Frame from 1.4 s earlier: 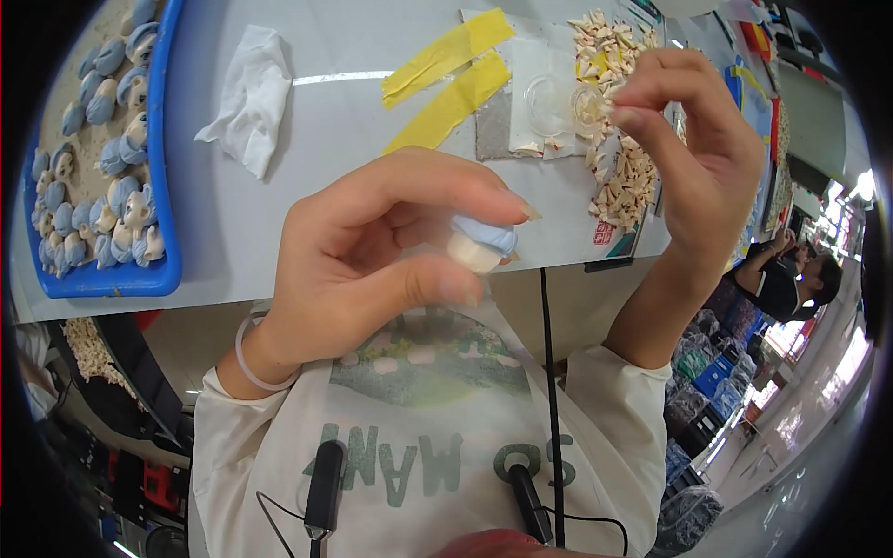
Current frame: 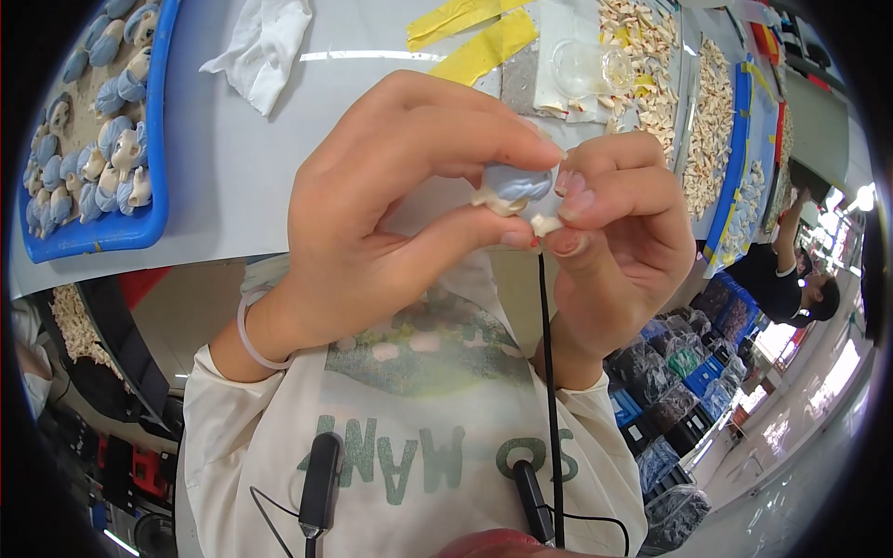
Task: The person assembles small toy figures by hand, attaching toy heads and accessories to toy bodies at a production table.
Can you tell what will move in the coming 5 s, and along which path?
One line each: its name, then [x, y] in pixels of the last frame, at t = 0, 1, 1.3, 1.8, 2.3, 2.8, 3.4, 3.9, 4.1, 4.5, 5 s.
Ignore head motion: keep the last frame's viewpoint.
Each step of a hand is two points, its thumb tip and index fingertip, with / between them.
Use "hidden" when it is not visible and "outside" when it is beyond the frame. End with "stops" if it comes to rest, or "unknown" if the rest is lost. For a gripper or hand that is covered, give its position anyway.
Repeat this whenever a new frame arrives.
blue-haired toy head: [511, 191] [492, 163] [492, 157] [501, 157] [505, 172] [507, 158] [511, 166] [493, 151] [505, 177] [509, 183] [515, 206]
small cream toy ear: hidden hidden hidden hidden [616, 23] [690, 81] [620, 67] [561, 204] [545, 197] [551, 201] [560, 211]
left hand: [507, 219]/[521, 129] [500, 221]/[501, 123] [500, 208]/[490, 118] [511, 207]/[500, 112] [491, 208]/[515, 135] [517, 221]/[509, 109] [513, 230]/[526, 131] [512, 248]/[489, 93] [517, 282]/[501, 116] [525, 288]/[513, 136] [516, 299]/[526, 159]
right hand: [541, 240]/[576, 204] outside outside [740, 405]/[719, 414] [640, 32]/[637, 18] [702, 87]/[709, 74] [638, 68]/[653, 58] [565, 218]/[592, 178] [534, 200]/[572, 168] [542, 196]/[583, 177] [534, 208]/[592, 184]

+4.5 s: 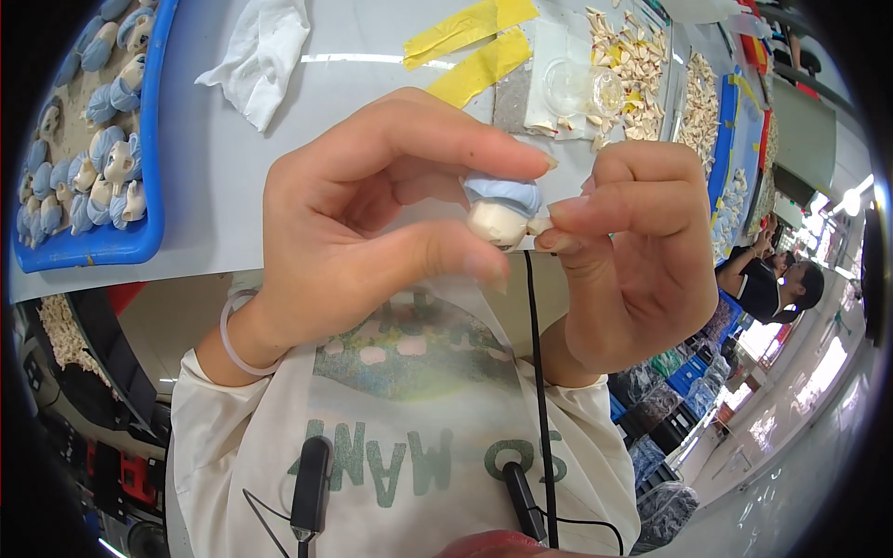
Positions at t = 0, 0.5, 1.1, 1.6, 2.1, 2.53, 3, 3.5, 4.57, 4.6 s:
blue-haired toy head: [502, 211] [506, 231] [402, 267] [249, 322] [290, 325] [299, 304] [243, 335] [256, 336] [202, 339] [205, 330]
small cream toy ear: [540, 225] [548, 233] [454, 271] [278, 314] [336, 319] [334, 299] [268, 321] [284, 326] [231, 351] [234, 343]
white wiping cloth: [258, 60] [258, 60] [258, 60] [284, 93] [292, 393] [306, 372] [362, 333] [307, 360] [244, 10] [244, 10]
left hand: [515, 311]/[507, 163] [506, 317]/[518, 186] [407, 378]/[406, 209] [273, 412]/[234, 218] [310, 333]/[254, 317] [310, 310]/[262, 289] [273, 390]/[180, 263] [290, 370]/[225, 300] [199, 425]/[177, 244] [200, 415]/[185, 234]
right hand: [531, 219]/[571, 202] [523, 230]/[579, 208] [497, 252]/[538, 219] [349, 96]/[324, 79] [350, 339]/[324, 385] [367, 349]/[340, 364] [415, 306]/[392, 307] [365, 350]/[285, 368] [393, 174]/[348, 80] [399, 169]/[361, 64]

